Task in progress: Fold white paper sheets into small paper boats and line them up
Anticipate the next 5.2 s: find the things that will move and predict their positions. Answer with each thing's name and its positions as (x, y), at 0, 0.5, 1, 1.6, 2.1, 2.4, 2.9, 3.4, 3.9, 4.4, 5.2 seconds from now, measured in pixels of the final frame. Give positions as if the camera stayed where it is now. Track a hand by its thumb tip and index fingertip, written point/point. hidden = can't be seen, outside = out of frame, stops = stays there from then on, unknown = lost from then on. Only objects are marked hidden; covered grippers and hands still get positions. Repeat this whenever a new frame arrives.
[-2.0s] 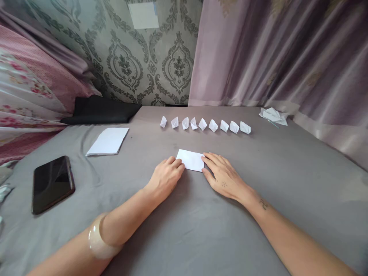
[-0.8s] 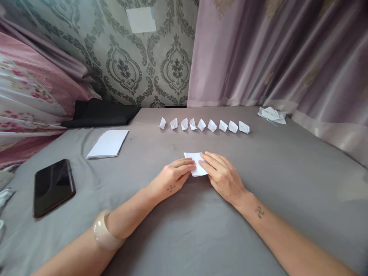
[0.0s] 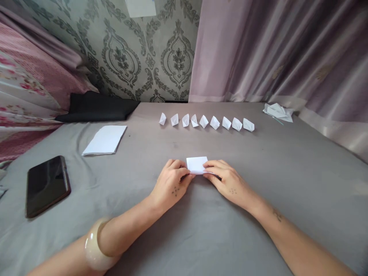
left hand: (192, 174)/(193, 177) (191, 164)/(189, 172) (189, 162)/(186, 173) (189, 161)/(185, 173) (189, 161)/(185, 172) (188, 161)/(186, 161) (191, 165)/(195, 166) (187, 168)/(195, 165) (192, 169)/(194, 165) (187, 169)/(186, 161) (185, 169)/(194, 164)
right hand: (208, 174)/(202, 174) (205, 161)/(212, 173) (204, 160)/(212, 171) (204, 159)/(212, 170) (203, 160)/(212, 170) (204, 160)/(215, 170) (208, 166)/(198, 165) (194, 187)/(191, 169) (201, 180)/(203, 170) (208, 172)/(211, 174) (209, 167)/(201, 169)

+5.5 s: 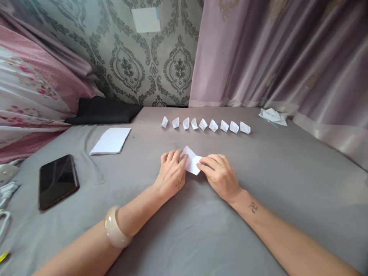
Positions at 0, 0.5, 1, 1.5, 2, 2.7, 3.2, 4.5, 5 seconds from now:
left hand: (180, 169)/(189, 157) (178, 173)/(187, 171) (185, 171)/(187, 174) (184, 168)/(185, 172) (184, 168)/(185, 172) (182, 169)/(182, 170) (178, 170)/(183, 170) (182, 169)/(182, 173) (181, 172)/(193, 165)
right hand: (204, 166)/(197, 168) (202, 174)/(195, 173) (199, 168)/(195, 171) (197, 165)/(198, 170) stops

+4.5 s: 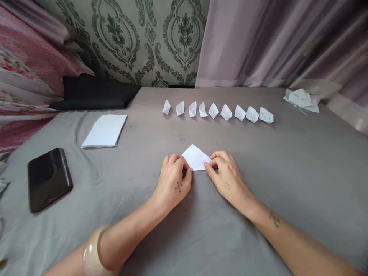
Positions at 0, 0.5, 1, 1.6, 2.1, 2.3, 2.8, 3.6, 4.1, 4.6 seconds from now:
white folded paper sheet: (195, 158) (196, 158) (197, 157) (195, 158) (192, 169) (193, 169) (194, 165) (198, 164) stops
left hand: (189, 168)/(189, 173) (187, 171)/(202, 163) (188, 169)/(201, 162) (183, 157)/(183, 150) (185, 176)/(189, 173) (181, 183)/(188, 172) (185, 173)/(188, 168) (194, 175)/(196, 175) (196, 167)/(192, 171) (197, 168)/(191, 172)
right hand: (207, 164)/(210, 170) (207, 164)/(213, 170) (198, 182)/(198, 170) (196, 181)/(197, 164) (201, 167)/(198, 166) (204, 166)/(198, 167) (213, 172)/(197, 167) (219, 182)/(200, 180) (221, 182)/(203, 182) (221, 180)/(200, 178)

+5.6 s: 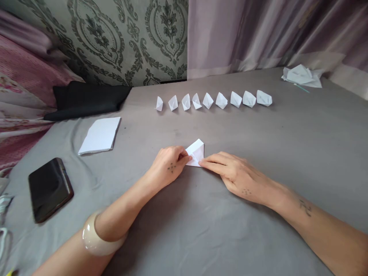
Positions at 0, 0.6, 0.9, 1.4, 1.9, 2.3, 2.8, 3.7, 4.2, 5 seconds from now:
left hand: (189, 157)/(186, 164) (188, 156)/(185, 162) (187, 157)/(185, 162) (186, 156)/(185, 161) (186, 152)/(185, 157) (209, 199)/(201, 165) (197, 191)/(190, 163) (195, 164)/(196, 166) (202, 168)/(202, 163) (202, 169)/(198, 167)
right hand: (223, 168)/(199, 166) (218, 168)/(197, 167) (215, 169)/(195, 167) (214, 170)/(193, 166) (216, 170)/(193, 166) (212, 171)/(194, 166) (213, 169)/(194, 165) (215, 172)/(202, 160) (217, 172)/(203, 159) (211, 173)/(202, 159)

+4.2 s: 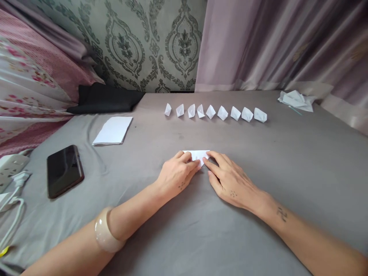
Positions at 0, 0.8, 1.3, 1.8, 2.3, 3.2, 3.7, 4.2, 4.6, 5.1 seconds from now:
left hand: (200, 167)/(200, 165) (200, 169)/(196, 168) (197, 164)/(197, 168) (195, 162)/(192, 153) (194, 162)/(192, 152) (194, 162)/(196, 151) (194, 162)/(197, 146) (194, 162)/(198, 150) (195, 162)/(200, 154) (194, 162)/(202, 156)
right hand: (213, 172)/(202, 160) (207, 172)/(201, 160) (203, 156)/(200, 147) (203, 158)/(200, 150) (204, 159)/(199, 148) (203, 159)/(199, 151) (201, 152)/(199, 156) (201, 151)/(202, 157) stops

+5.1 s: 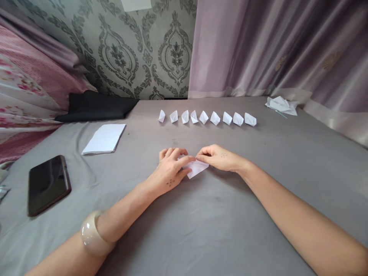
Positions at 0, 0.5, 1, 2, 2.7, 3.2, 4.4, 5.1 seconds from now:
left hand: (189, 168)/(196, 161) (189, 168)/(195, 164) (189, 166)/(189, 160) (184, 163)/(188, 166) (176, 173)/(178, 176) (177, 177)/(178, 179) (191, 160)/(187, 161) (187, 171)/(184, 174)
right hand: (196, 158)/(199, 163) (198, 154)/(196, 158) (198, 165)/(196, 164) (205, 167)/(198, 169) (205, 172)/(198, 169) (198, 174)/(197, 167) (210, 162)/(204, 163) (211, 171)/(211, 178)

